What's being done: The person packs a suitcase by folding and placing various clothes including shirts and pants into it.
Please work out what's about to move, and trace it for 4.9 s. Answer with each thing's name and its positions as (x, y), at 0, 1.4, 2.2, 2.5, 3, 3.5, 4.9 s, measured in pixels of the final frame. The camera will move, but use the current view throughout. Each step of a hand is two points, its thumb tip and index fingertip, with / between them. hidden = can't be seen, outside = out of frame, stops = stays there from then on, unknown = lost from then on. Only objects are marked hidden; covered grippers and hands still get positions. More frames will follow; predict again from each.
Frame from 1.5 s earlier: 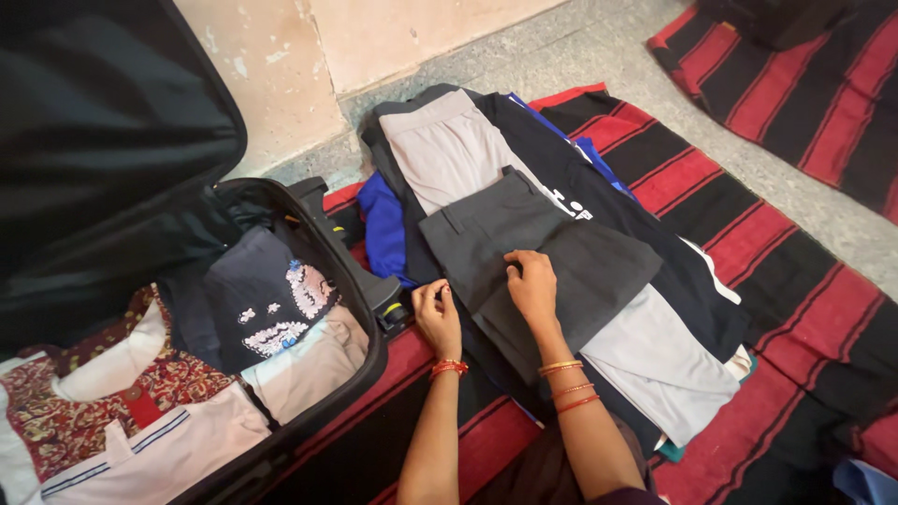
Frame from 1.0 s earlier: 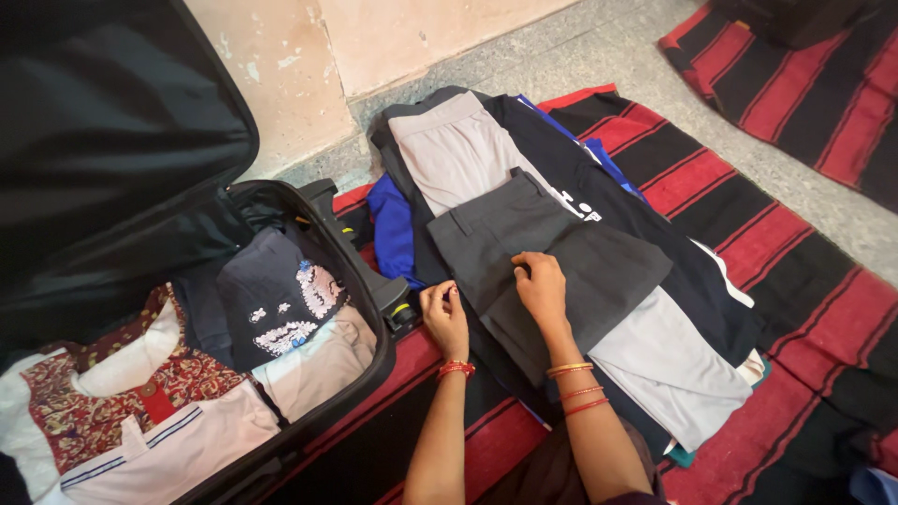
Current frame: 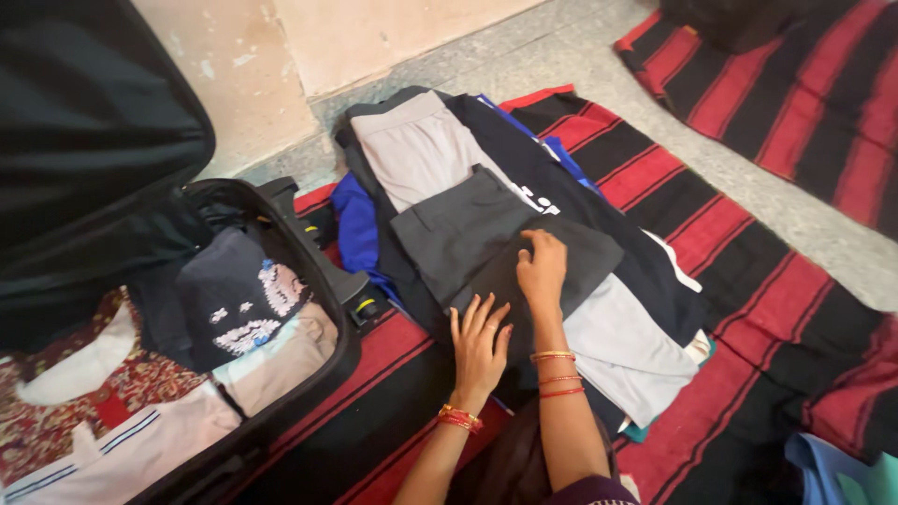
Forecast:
dark grey trousers: (502, 255) (491, 248) (478, 218) (463, 215) (462, 209) (459, 213) (462, 224)
left hand: (505, 326)/(501, 301) (473, 346)/(477, 306) (422, 230)/(410, 233) (423, 236)/(409, 231) (452, 247)/(414, 215) (490, 266)/(480, 207) (468, 247)/(464, 221)
right hand: (524, 252)/(529, 233) (592, 222)/(590, 217) (580, 248)/(578, 242) (569, 245)/(566, 242) (555, 244)/(553, 239) (551, 243)/(550, 238) (493, 252)/(513, 231)

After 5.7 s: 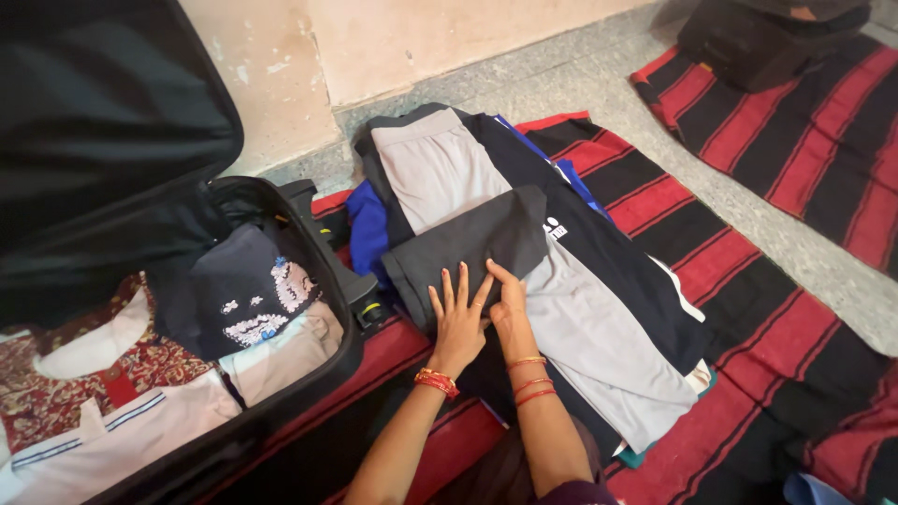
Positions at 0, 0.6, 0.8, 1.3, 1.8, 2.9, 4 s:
dark grey trousers: (466, 252) (361, 245) (307, 301) (285, 331) (300, 326) (219, 353) (268, 341)
left hand: (486, 318)/(489, 274) (360, 276)/(365, 251) (258, 291)/(288, 274) (270, 355)/(200, 323) (276, 360)/(175, 324) (196, 374)/(163, 333) (247, 385)/(245, 333)
right hand: (490, 262)/(493, 257) (413, 286)/(406, 261) (371, 335)/(320, 296) (337, 380)/(276, 354) (416, 273)/(404, 247) (300, 319)/(290, 292) (343, 315)/(314, 281)

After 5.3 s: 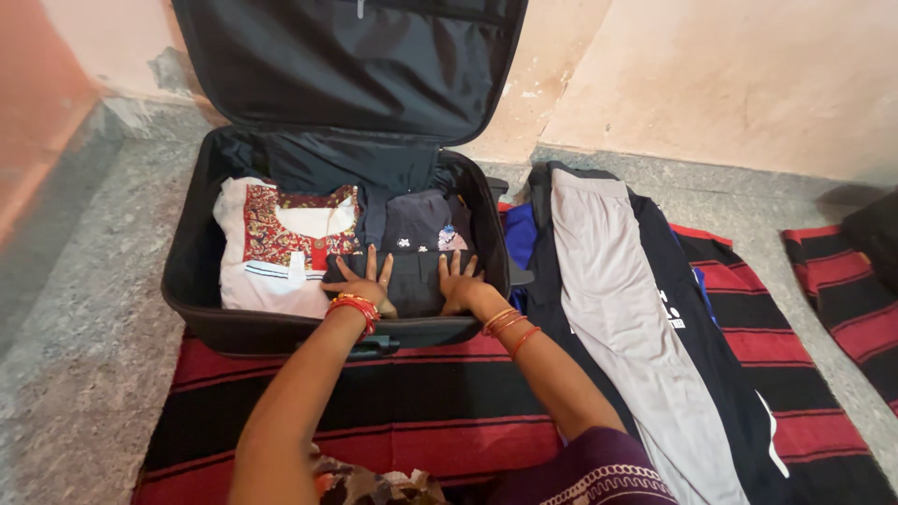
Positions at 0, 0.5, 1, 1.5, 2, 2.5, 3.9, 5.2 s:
left hand: (400, 322)/(391, 254) (394, 321)/(392, 253) (405, 325)/(392, 246) (399, 324)/(391, 249) (396, 318)/(387, 243) (395, 303)/(385, 246) (397, 299)/(383, 244) (386, 324)/(383, 250)
right hand: (442, 322)/(444, 255) (440, 321)/(444, 254) (420, 316)/(442, 249) (442, 315)/(443, 272) (452, 339)/(454, 302) (472, 361)/(476, 305) (464, 362)/(464, 313) (431, 328)/(411, 266)

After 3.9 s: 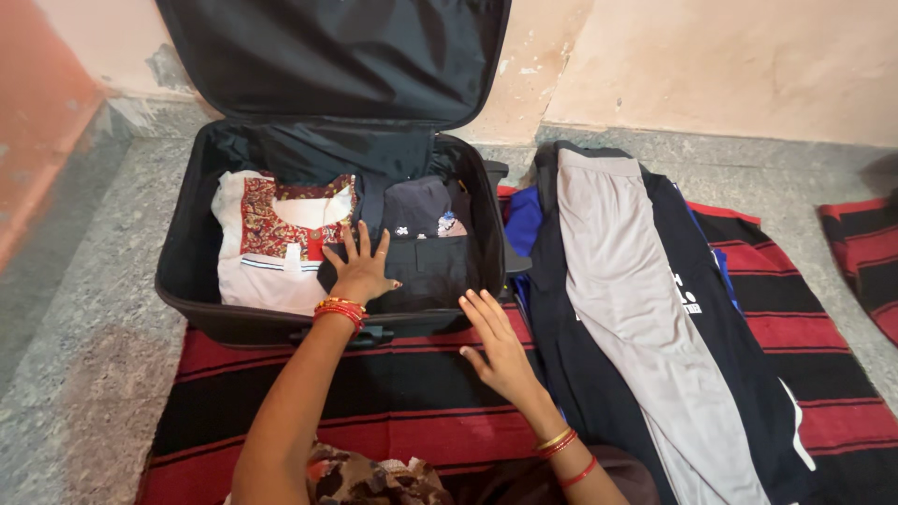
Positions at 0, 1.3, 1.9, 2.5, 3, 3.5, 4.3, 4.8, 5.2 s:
left hand: (401, 287)/(386, 232) (390, 312)/(386, 239) (385, 309)/(386, 238) (385, 309)/(385, 238) (391, 303)/(382, 240) (376, 253)/(381, 235) (592, 356)/(601, 333) (594, 373)/(614, 353) (598, 372)/(611, 354)
right hand: (463, 350)/(461, 301) (435, 315)/(415, 254) (435, 308)/(414, 254) (453, 284)/(451, 275) (475, 334)/(473, 292) (578, 311)/(582, 292) (599, 330)/(597, 320) (628, 325)/(623, 314) (653, 354)/(656, 340)

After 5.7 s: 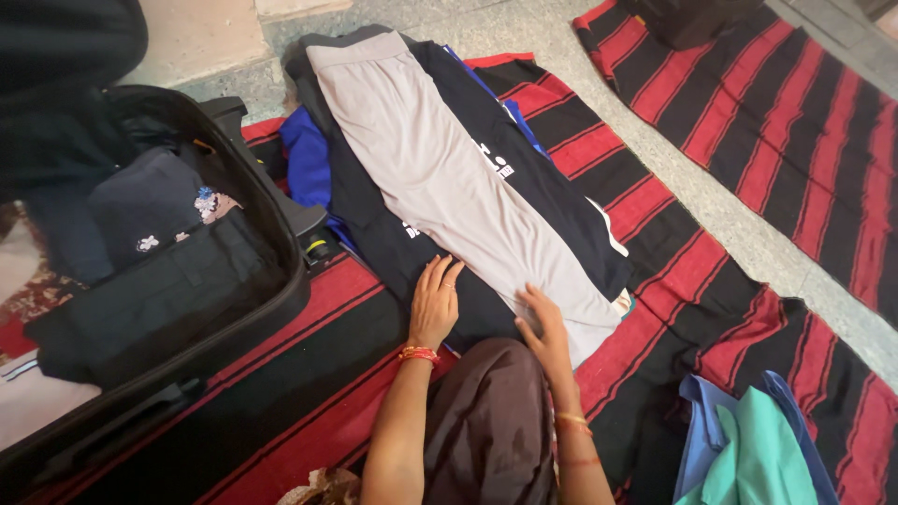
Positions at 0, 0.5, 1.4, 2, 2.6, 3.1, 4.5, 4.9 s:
light grey track pants: (452, 188) (454, 189) (431, 173) (430, 169) (428, 162) (431, 165) (440, 168) (440, 168)
right hand: (520, 319)/(522, 294) (581, 350)/(585, 333) (473, 236)/(450, 224) (441, 226)/(454, 199) (427, 195)/(443, 158) (491, 171)/(540, 135) (439, 217)/(438, 188) (424, 215)/(420, 179)

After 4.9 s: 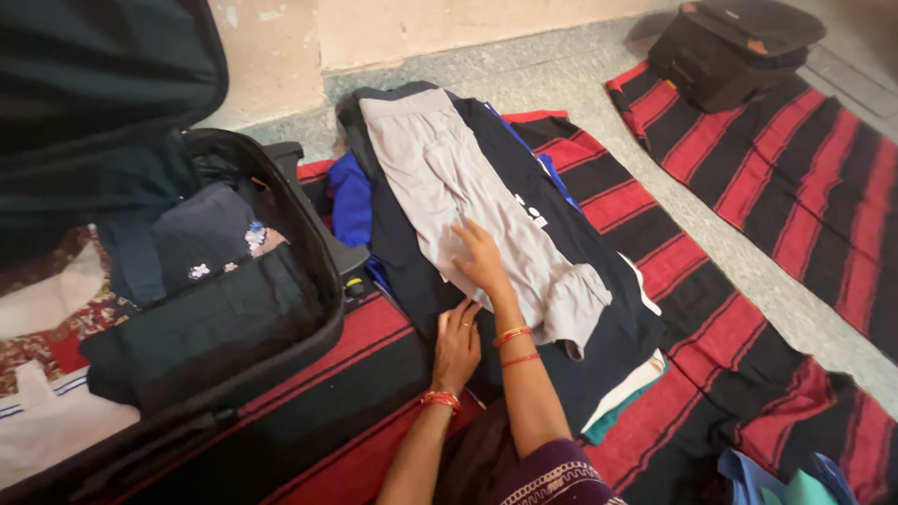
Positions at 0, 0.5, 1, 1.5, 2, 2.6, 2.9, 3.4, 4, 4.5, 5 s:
right hand: (455, 261)/(454, 227) (441, 211)/(439, 179) (423, 210)/(419, 177) (467, 184)/(459, 155) (464, 188)/(463, 156) (468, 248)/(475, 221) (473, 280)/(475, 267) (579, 354)/(606, 345) (567, 266)/(569, 244) (500, 271)/(498, 255) (569, 303)/(574, 306)

